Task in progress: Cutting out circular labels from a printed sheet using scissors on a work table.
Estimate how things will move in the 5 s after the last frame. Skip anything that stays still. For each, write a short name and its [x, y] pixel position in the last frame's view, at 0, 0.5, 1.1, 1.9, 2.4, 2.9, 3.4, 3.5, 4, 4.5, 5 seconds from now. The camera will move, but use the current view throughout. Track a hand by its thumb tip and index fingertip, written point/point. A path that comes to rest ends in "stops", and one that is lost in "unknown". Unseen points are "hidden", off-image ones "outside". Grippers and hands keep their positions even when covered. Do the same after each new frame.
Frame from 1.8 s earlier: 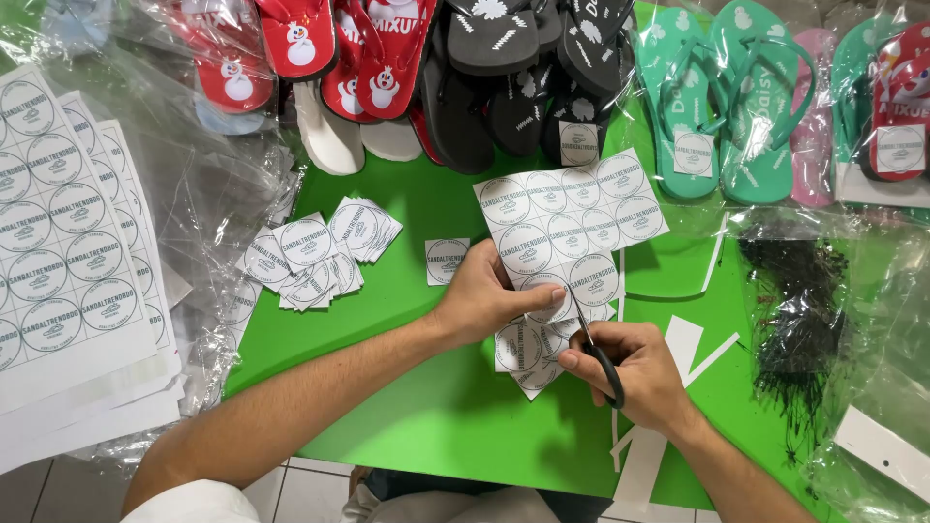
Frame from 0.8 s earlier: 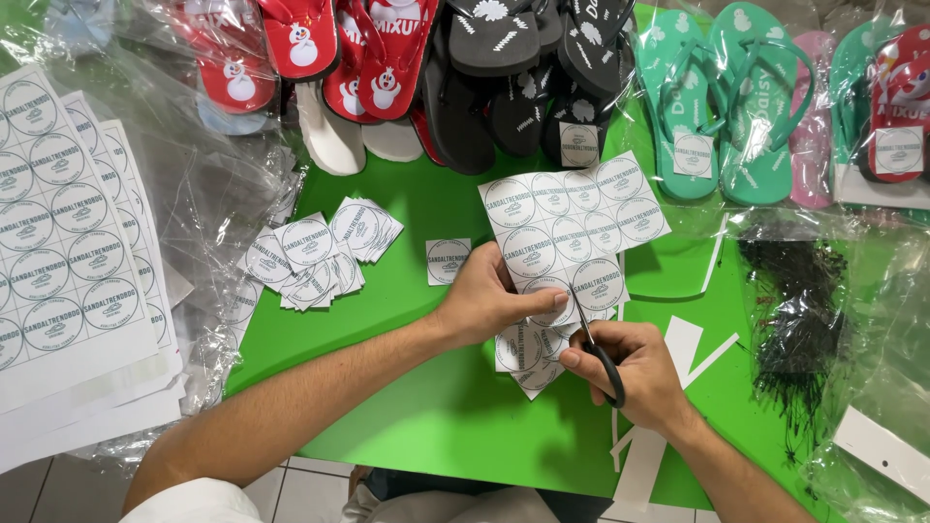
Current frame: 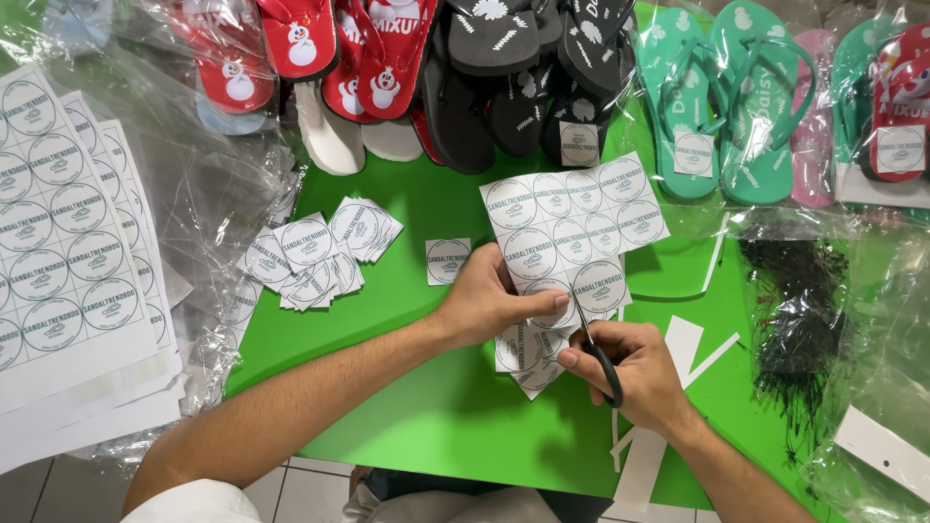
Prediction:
black-handled scissors: [593, 346] [592, 346] [593, 347] [593, 348] [593, 346] [593, 349] [635, 325] [631, 332] [644, 326] [687, 314] [704, 311]
partly cut printed label sheet: [573, 228] [573, 229] [574, 231] [575, 234] [577, 236] [572, 229] [566, 228] [569, 233] [560, 231] [538, 241] [550, 247]
left hand: [566, 300]/[559, 278] [566, 302]/[560, 280] [566, 305]/[563, 282] [569, 309]/[562, 287] [566, 308]/[559, 275] [563, 302]/[559, 268] [567, 309]/[562, 279] [567, 316]/[565, 283] [554, 278]/[553, 257] [515, 289]/[535, 275] [540, 278]/[562, 268]
right hand: [560, 356]/[572, 368] [560, 355]/[571, 367] [561, 355]/[573, 367] [559, 355]/[576, 368] [560, 356]/[573, 364] [558, 365]/[574, 370] [580, 330]/[601, 311] [571, 336]/[595, 315] [591, 330]/[611, 309] [627, 309]/[657, 288] [643, 306]/[673, 284]

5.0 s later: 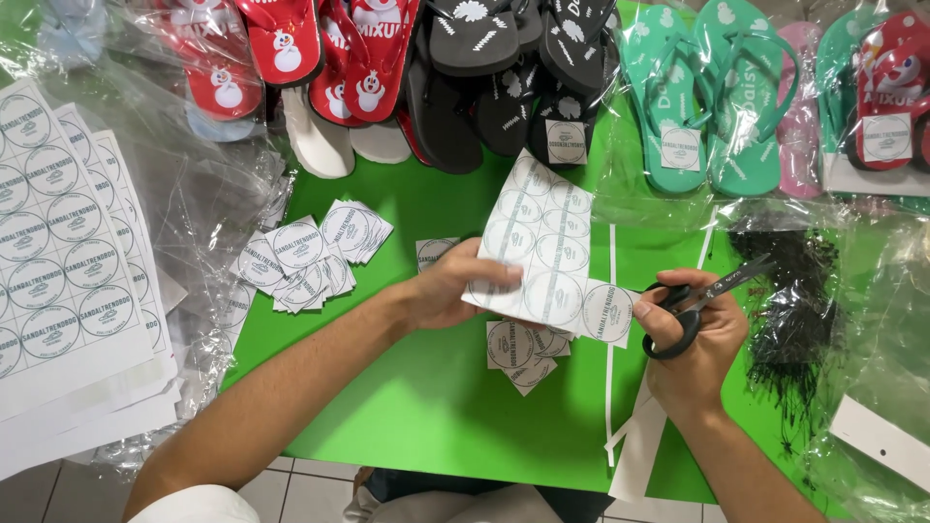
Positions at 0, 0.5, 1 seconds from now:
partly cut printed label sheet: [538, 244] [533, 224] [529, 224]
right hand: [631, 300]/[661, 278] [635, 289]/[667, 269] [638, 280]/[667, 259]

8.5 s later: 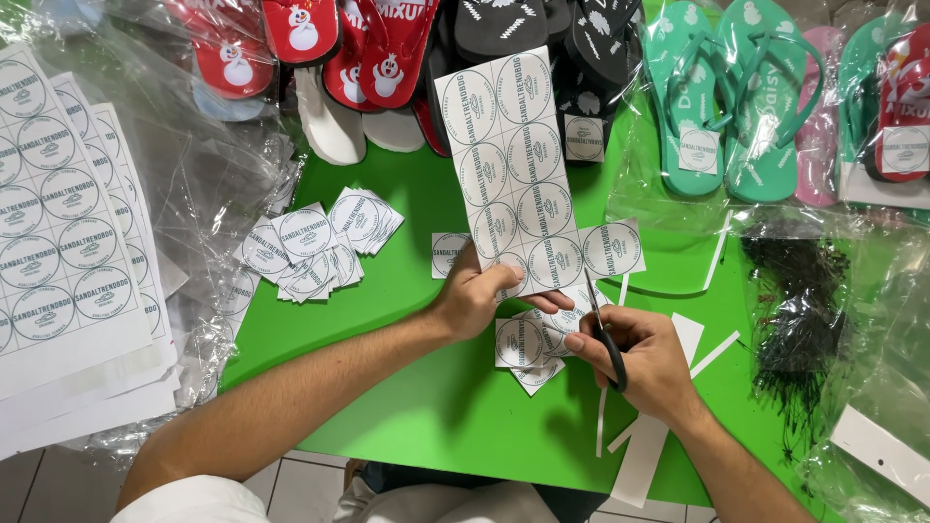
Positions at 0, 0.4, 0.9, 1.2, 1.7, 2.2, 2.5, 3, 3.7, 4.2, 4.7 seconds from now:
partly cut printed label sheet: [510, 174] [512, 177] [514, 178] [515, 178] [516, 180] [519, 181] [519, 181] [520, 183] [524, 188] stops
left hand: [523, 273]/[550, 263] [523, 275]/[550, 265] [523, 277]/[551, 266] [523, 278]/[551, 267] [521, 279]/[547, 267] [521, 280]/[549, 268] [520, 282]/[549, 266] [521, 283]/[552, 265] [524, 285]/[557, 272] stops

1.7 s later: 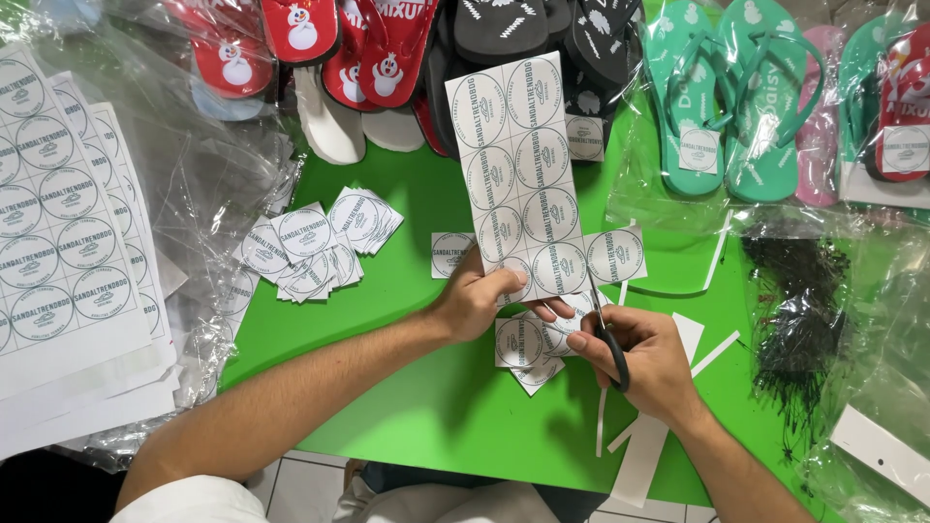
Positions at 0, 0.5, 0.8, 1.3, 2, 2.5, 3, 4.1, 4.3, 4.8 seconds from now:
partly cut printed label sheet: [517, 179] [520, 180] [520, 180] [521, 182] [525, 187] [526, 187] [529, 190] [532, 195] stops
left hand: [522, 278]/[548, 267] [522, 280]/[550, 267] [521, 281]/[550, 265] [522, 282]/[553, 264] [525, 284]/[558, 271] [527, 285]/[559, 281] [530, 284]/[556, 278] [534, 289]/[546, 287] [537, 304]/[552, 301] [536, 309]/[553, 310]
right hand: [569, 338]/[580, 349] [569, 337]/[579, 348] [568, 338]/[579, 349] [571, 336]/[580, 349] [569, 337]/[580, 348] [570, 336]/[580, 347] [570, 335]/[579, 346] [572, 336]/[576, 338] [569, 335]/[573, 336] [571, 335]/[571, 330]

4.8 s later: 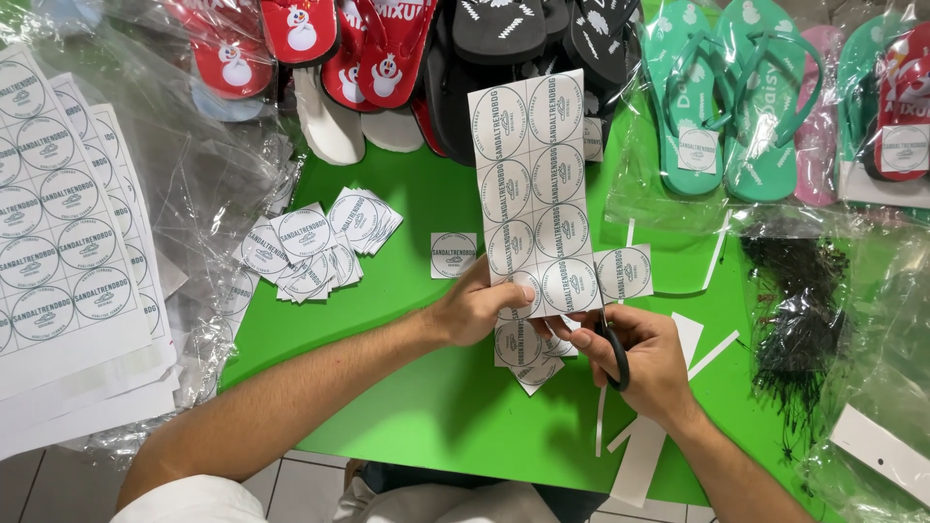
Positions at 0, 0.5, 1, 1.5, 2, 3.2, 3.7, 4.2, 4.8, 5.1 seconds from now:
black-handled scissors: [606, 334] [608, 334] [608, 335] [608, 335] [609, 335] [610, 325] [650, 312] [709, 292] [707, 291] [716, 293]
partly cut printed label sheet: [533, 196] [535, 198] [536, 199] [538, 200] [540, 202] [537, 194] [569, 213] [613, 213] [600, 240] [600, 251]
left hand: [536, 307]/[553, 309] [541, 318]/[555, 318] [545, 322]/[556, 323] [543, 318]/[553, 321] [545, 317]/[555, 322] [532, 299]/[563, 301] [550, 306]/[546, 323] [540, 305]/[548, 285] [542, 289]/[537, 284] [539, 277]/[537, 281]
right hand: [570, 334]/[571, 329] [572, 333]/[571, 325] [572, 332]/[570, 326] [571, 334]/[571, 329] [572, 334]/[574, 335] [582, 328]/[585, 340] [594, 310]/[623, 286] [646, 288]/[677, 274] [643, 292]/[668, 276] [654, 299]/[676, 280]

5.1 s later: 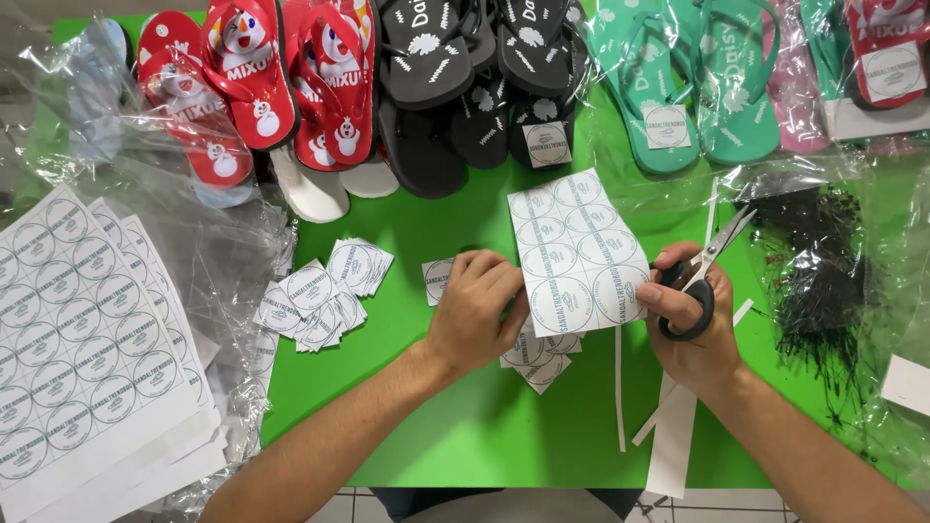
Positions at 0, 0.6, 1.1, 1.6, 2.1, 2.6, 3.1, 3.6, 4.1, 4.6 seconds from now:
black-handled scissors: [700, 270] [645, 311] [662, 284] [701, 272] [666, 289] [662, 292] [655, 299] [600, 357] stops
partly cut printed label sheet: [578, 251] [542, 264] [560, 247] [596, 236] [577, 230] [539, 234] stops
left hand: [524, 288]/[523, 292] [560, 390]/[569, 320] [523, 332]/[545, 297] [551, 350]/[567, 292] [529, 289]/[529, 293] [521, 284]/[521, 295] [524, 286]/[524, 281] [527, 286]/[531, 286] [531, 290]/[532, 296] [523, 289]/[523, 292]
right hand: [639, 288]/[660, 264] [588, 319]/[614, 293] [604, 294]/[624, 278] [642, 266]/[676, 252] [602, 291]/[634, 274] [606, 299]/[626, 283] [607, 314]/[616, 304] [578, 391]/[584, 384] stops

